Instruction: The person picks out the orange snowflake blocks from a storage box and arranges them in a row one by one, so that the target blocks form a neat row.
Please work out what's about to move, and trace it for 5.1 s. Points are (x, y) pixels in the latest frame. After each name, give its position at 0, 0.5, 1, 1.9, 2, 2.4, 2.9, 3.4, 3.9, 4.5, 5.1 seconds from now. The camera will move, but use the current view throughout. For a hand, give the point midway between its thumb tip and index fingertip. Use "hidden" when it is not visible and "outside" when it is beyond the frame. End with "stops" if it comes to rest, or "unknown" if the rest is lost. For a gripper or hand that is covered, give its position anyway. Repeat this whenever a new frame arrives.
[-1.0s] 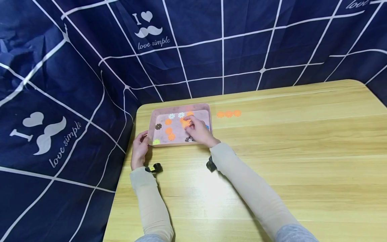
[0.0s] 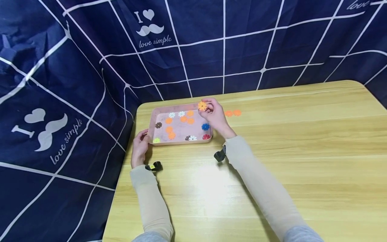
orange snowflake block: (203, 106) (221, 102) (240, 102) (250, 108) (249, 109) (248, 111) stops
right hand: (206, 106) (226, 102) (244, 102) (255, 108) (254, 109) stops

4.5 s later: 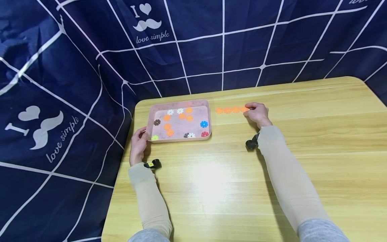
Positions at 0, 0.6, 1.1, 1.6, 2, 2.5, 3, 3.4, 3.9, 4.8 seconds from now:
right hand: (252, 109) (251, 107) (226, 98) (195, 113) (195, 119) (195, 123) (195, 124) (197, 125) (196, 118) (196, 115)

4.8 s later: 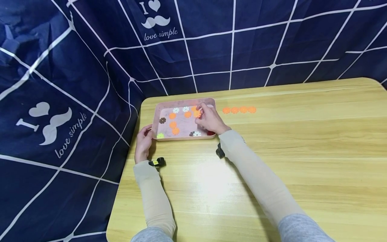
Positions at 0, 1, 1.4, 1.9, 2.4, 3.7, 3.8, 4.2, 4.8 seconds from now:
orange snowflake block: (197, 114) (200, 107) (209, 100) (225, 94) (246, 90) (266, 105) (265, 105) (264, 107) (263, 108)
right hand: (203, 114) (203, 107) (213, 100) (230, 94) (251, 91) (270, 105) (270, 106) (269, 108) (267, 109)

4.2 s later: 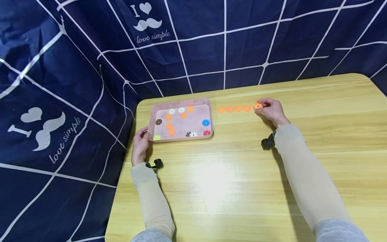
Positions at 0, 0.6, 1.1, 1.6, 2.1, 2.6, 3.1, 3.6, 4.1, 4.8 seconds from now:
orange snowflake block: (172, 132) (172, 132) (172, 132) (172, 132) (172, 132) (172, 132) (172, 132) (172, 132) (172, 132) (183, 126)
right hand: (263, 106) (261, 107) (264, 107) (262, 107) (261, 107) (261, 106) (242, 98) (186, 125) (177, 133) (187, 130)

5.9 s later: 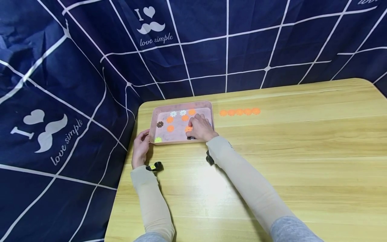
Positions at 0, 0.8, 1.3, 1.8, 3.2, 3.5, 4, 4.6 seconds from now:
orange snowflake block: (189, 129) (189, 124) (192, 120) (202, 114) (252, 103) (264, 102) (272, 104) (270, 108)
right hand: (194, 131) (193, 125) (197, 121) (206, 115) (257, 103) (268, 102) (277, 104) (274, 108)

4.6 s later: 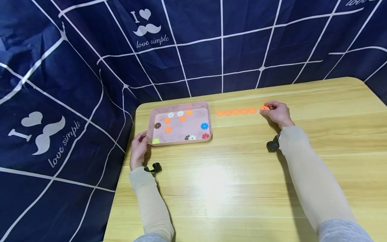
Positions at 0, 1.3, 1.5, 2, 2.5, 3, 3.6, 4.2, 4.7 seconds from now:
right hand: (269, 108) (268, 109) (268, 109) (268, 109) (268, 106) (217, 101) (189, 121) (189, 125) (190, 124)

